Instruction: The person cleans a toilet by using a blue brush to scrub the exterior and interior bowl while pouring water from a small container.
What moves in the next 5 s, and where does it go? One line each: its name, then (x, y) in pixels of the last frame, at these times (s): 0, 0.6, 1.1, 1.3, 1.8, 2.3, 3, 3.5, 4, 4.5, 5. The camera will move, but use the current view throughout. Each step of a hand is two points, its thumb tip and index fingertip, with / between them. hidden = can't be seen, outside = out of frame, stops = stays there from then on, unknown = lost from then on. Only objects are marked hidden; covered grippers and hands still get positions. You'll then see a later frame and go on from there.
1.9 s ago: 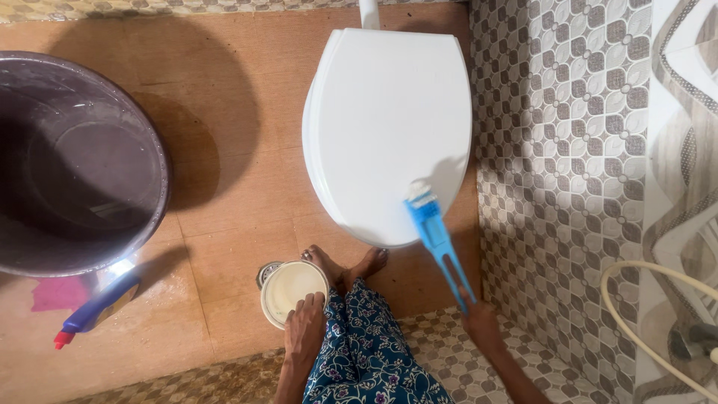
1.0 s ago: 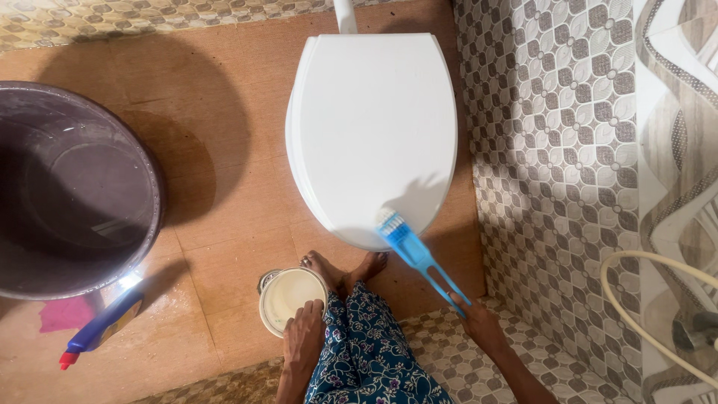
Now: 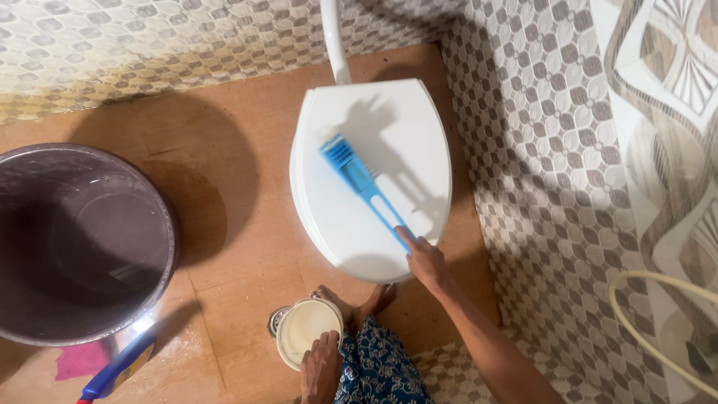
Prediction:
blue toilet brush: (379, 202) (413, 180) (344, 144) (333, 154) (377, 225) (279, 193) (186, 196) (177, 186) (174, 186) (205, 211) (310, 236)
small white plastic container: (310, 332) (304, 360) (299, 379) (286, 387) (217, 399) (107, 328) (132, 264) (169, 254) (22, 267) (23, 302) (238, 279)
left hand: (334, 353)/(333, 339) (337, 365)/(330, 354) (331, 376)/(323, 369) (317, 383)/(310, 378) (239, 399)/(228, 387) (143, 331)/(132, 317) (128, 276)/(132, 282) (141, 271)/(150, 275) (47, 273)/(44, 277) (47, 321)/(37, 325) (243, 308)/(251, 296)
right hand: (407, 252)/(397, 228) (410, 236)/(419, 204) (387, 187)/(370, 161) (380, 188)/(361, 165) (429, 262)/(405, 239) (290, 235)/(290, 207) (176, 216)/(188, 194) (181, 215)/(181, 192) (178, 214)/(177, 191) (201, 226)/(210, 209) (322, 294)/(324, 260)

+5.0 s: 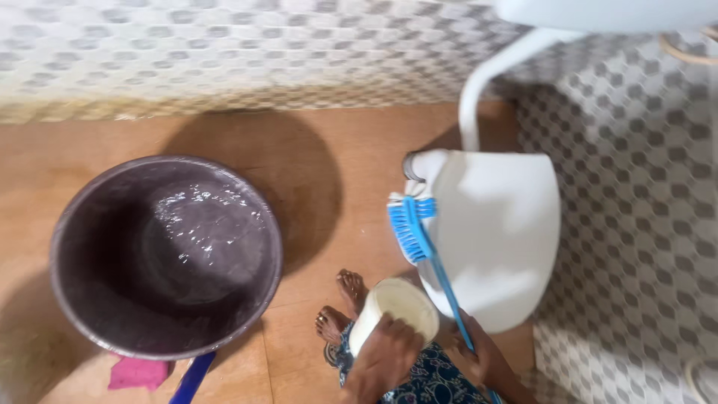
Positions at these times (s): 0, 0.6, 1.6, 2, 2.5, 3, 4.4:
blue toilet brush: (442, 281) (479, 340) (520, 249) (504, 254) (510, 303) (488, 250) (552, 382)
small white plastic container: (395, 319) (362, 323) (418, 317) (404, 339) (431, 333) (356, 358) (489, 335)
left hand: (403, 351)/(412, 340) (370, 355)/(372, 352) (429, 347)/(428, 344) (419, 371)/(416, 362) (458, 346)/(456, 342) (368, 382)/(375, 368) (485, 372)/(494, 364)
right hand: (456, 342)/(456, 308) (476, 393)/(488, 369) (510, 293)/(522, 277) (508, 303)/(514, 283) (535, 325)/(514, 307) (514, 273)/(496, 254) (552, 385)/(544, 373)

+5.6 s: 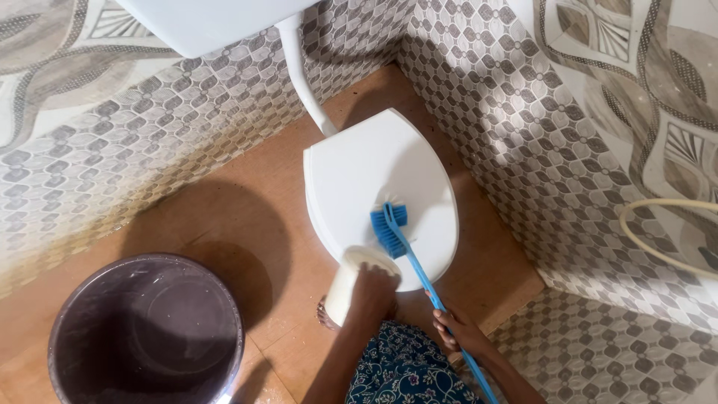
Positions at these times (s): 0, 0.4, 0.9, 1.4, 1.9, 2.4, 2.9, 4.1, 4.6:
blue toilet brush: (431, 294) (485, 289) (478, 284) (471, 278) (516, 238) (440, 2) (476, 262) (404, 275) (405, 272)
small white plastic container: (361, 285) (318, 336) (332, 375) (323, 384) (309, 373) (266, 375) (267, 340) (322, 386) (351, 341)
white toilet lid: (384, 198) (384, 198) (385, 213) (390, 220) (408, 195) (359, 75) stops
left hand: (389, 299)/(388, 284) (337, 354)/(332, 341) (349, 390)/(339, 375) (345, 401)/(336, 381) (339, 388)/(327, 366) (300, 385)/(286, 359) (295, 350)/(291, 325) (344, 391)/(332, 369) (376, 337)/(370, 324)
right hand: (436, 309)/(430, 294) (475, 302)/(480, 286) (462, 287)/(476, 281) (459, 283)/(467, 270) (509, 220)/(506, 223) outside/(429, 4) (472, 249)/(463, 260) (401, 286)/(394, 271) (410, 279)/(402, 265)

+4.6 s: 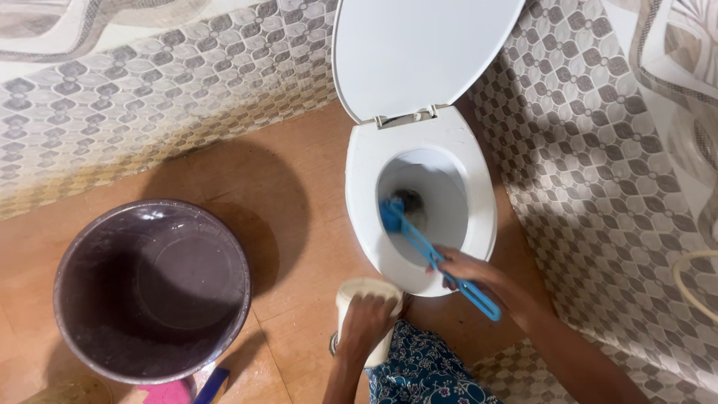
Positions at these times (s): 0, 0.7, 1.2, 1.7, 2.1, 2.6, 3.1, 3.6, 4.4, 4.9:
blue toilet brush: (435, 258) (430, 260) (460, 258) (438, 174) (449, 197) (434, 197) (436, 206) (410, 232) (442, 248) (415, 237)
small white plastic container: (367, 316) (341, 366) (339, 374) (326, 402) (330, 398) (322, 400) (326, 398) (334, 387) (341, 347) (337, 342)
left hand: (395, 317)/(392, 304) (369, 369)/(362, 348) (367, 376)/(355, 349) outside/(344, 377) outside/(349, 377) outside/(343, 381) outside/(348, 380) (370, 394)/(359, 361) (359, 370)/(361, 348) (352, 368)/(353, 344)
right hand: (440, 266)/(432, 249) (430, 269)/(423, 248) (485, 269)/(459, 253) (460, 179)/(433, 174) (477, 193)/(449, 192) (453, 202)/(430, 195) (459, 209)/(436, 203) (414, 243)/(408, 235) (449, 262)/(446, 255) (416, 252)/(412, 240)

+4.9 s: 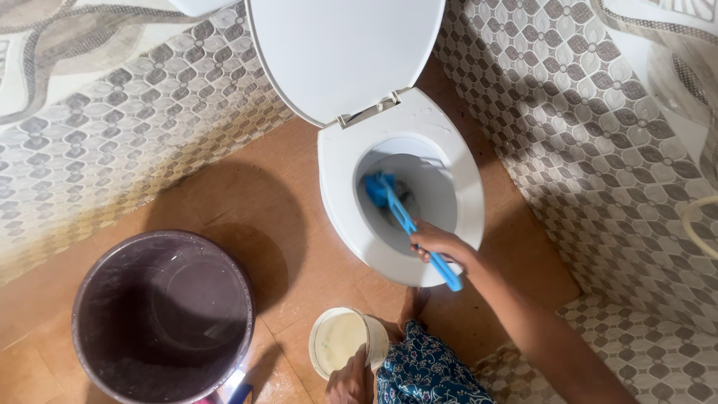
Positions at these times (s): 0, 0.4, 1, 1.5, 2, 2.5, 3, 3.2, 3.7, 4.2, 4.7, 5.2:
blue toilet brush: (409, 227) (423, 196) (410, 212) (407, 238) (425, 219) (454, 252) (353, 251) (296, 258) (238, 236) (244, 239) (227, 236) (249, 242)
small white plastic container: (347, 345) (352, 353) (351, 348) (355, 361) (354, 367) outside outside outside (210, 344) (242, 309) (239, 316) (120, 344)
left hand: (366, 368)/(363, 344) (372, 380)/(367, 357) (370, 369)/(367, 348) (380, 376)/(375, 354) (378, 378)/(375, 359) (348, 378)/(344, 368) outside outside (225, 359)/(218, 359) (241, 327)/(240, 334) (221, 326)/(217, 323) (143, 348)/(142, 345)
right hand: (412, 242)/(407, 230) (419, 205)/(415, 203) (416, 225)/(411, 219) (413, 251)/(404, 239) (433, 230)/(432, 223) (474, 280)/(463, 254) (376, 289)/(372, 265) (298, 278)/(299, 269) (242, 251)/(245, 249) (248, 253)/(250, 249) (238, 253)/(240, 250) (249, 255)/(256, 251)

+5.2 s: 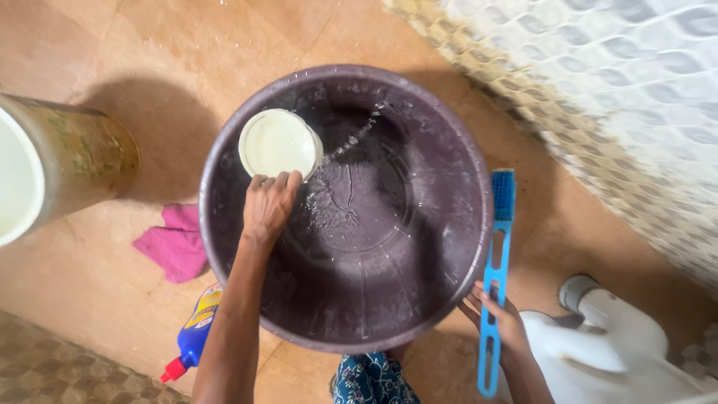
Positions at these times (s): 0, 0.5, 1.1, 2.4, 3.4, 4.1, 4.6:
blue toilet brush: (495, 281) outside outside outside outside outside outside
small white plastic container: (280, 147) (338, 361) outside outside outside outside outside
left hand: (289, 187)/(293, 184) outside outside outside outside outside outside
right hand: (483, 297)/(477, 285) outside outside outside outside outside outside

